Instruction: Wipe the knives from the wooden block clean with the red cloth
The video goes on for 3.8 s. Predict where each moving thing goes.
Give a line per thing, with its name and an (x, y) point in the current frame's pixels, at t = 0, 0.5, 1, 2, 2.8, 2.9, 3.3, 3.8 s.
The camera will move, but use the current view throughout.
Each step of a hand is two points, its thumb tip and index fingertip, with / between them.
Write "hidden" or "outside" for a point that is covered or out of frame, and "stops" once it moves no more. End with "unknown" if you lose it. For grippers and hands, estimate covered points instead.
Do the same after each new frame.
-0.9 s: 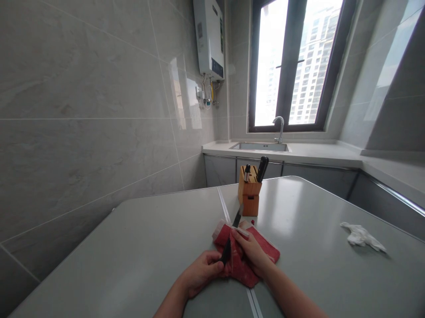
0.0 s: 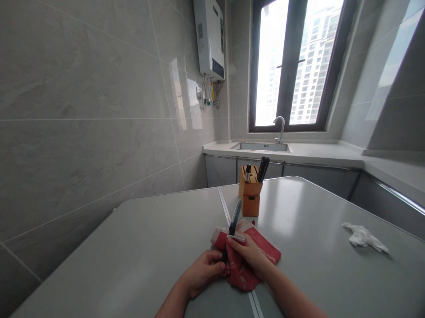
left hand: (227, 267)/(231, 265) (227, 266)/(232, 265) (227, 266)/(231, 265) (227, 262)/(230, 266) (223, 256)/(227, 254) (224, 257)/(226, 255) (226, 263)/(227, 259) (228, 267)/(229, 260)
right hand: (229, 238)/(228, 241) (230, 237)/(230, 242) (230, 236)/(230, 241) (235, 229)/(233, 238) stops

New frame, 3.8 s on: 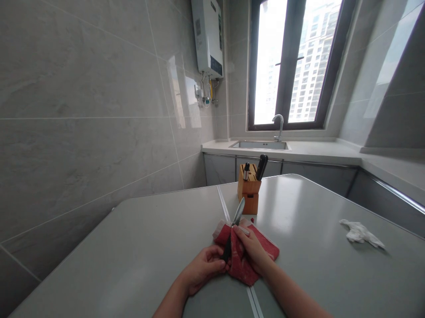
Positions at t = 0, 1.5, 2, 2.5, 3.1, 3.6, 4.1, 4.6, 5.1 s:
left hand: (226, 265)/(227, 258) (228, 270)/(231, 249) (229, 270)/(231, 244) (226, 264)/(231, 246) (222, 254)/(228, 243) (221, 251)/(226, 246) (221, 254)/(223, 253) (223, 255)/(220, 255) (223, 257)/(219, 256)
right hand: (236, 226)/(233, 234) (225, 245)/(221, 241) (222, 259)/(218, 243) (224, 245)/(219, 238) (224, 263)/(223, 243) (223, 249)/(221, 239) (227, 236)/(228, 243) (233, 229)/(232, 237) (237, 225)/(232, 230)

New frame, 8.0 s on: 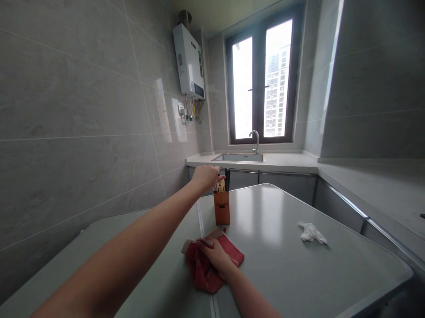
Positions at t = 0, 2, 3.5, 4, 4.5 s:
black-handled cleaver: (226, 179) hidden (155, 215) (174, 244) (190, 243)
left hand: (227, 176)/(216, 175) (229, 176)/(228, 167) (129, 227)/(113, 228) (137, 261)/(129, 256) (163, 275)/(165, 276)

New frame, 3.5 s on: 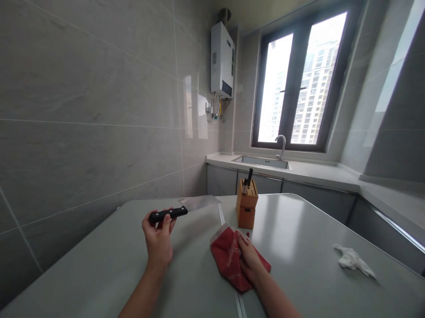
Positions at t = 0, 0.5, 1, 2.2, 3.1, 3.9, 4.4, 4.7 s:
black-handled cleaver: (191, 207) (205, 237) (217, 240) (229, 240) (229, 238) stops
left hand: (171, 213)/(157, 211) (176, 247)/(167, 240) (196, 265)/(195, 266) (209, 268)/(203, 271) stops
right hand: (237, 234)/(235, 235) (239, 233)/(239, 239) (241, 232)/(243, 238) unknown

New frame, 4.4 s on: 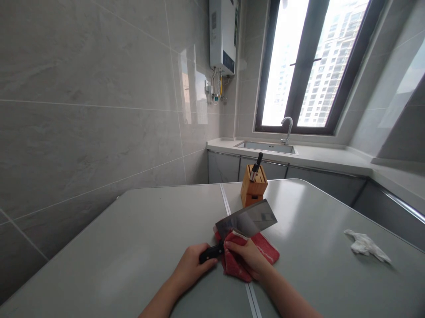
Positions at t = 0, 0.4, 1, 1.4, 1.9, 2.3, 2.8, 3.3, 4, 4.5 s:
red cloth with pale edge: (245, 254) (246, 254) (245, 252) (247, 247) (251, 242) (260, 240) (263, 241) (262, 240) (256, 240) (253, 241)
black-handled cleaver: (238, 226) (238, 226) (238, 227) (238, 228) (238, 229) (238, 230) (238, 232) (237, 232) (231, 221) (230, 219)
left hand: (216, 260)/(210, 262) (217, 259)/(209, 262) (217, 260)/(210, 263) (217, 260)/(210, 261) (217, 260)/(211, 261) (216, 262)/(211, 262) (216, 263)/(211, 262) (216, 262)/(211, 261) (213, 252)/(209, 255) (212, 251)/(209, 254)

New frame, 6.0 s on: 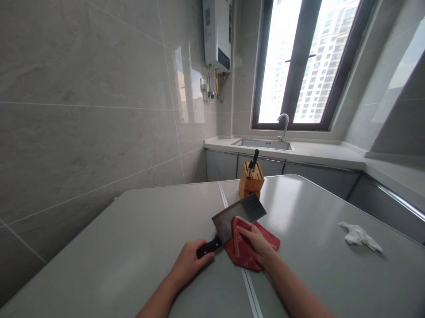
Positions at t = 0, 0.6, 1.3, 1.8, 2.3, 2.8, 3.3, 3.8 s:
right hand: (238, 227)/(240, 225) (239, 225)/(239, 224) (237, 226)/(237, 225) (229, 236)/(229, 231) stops

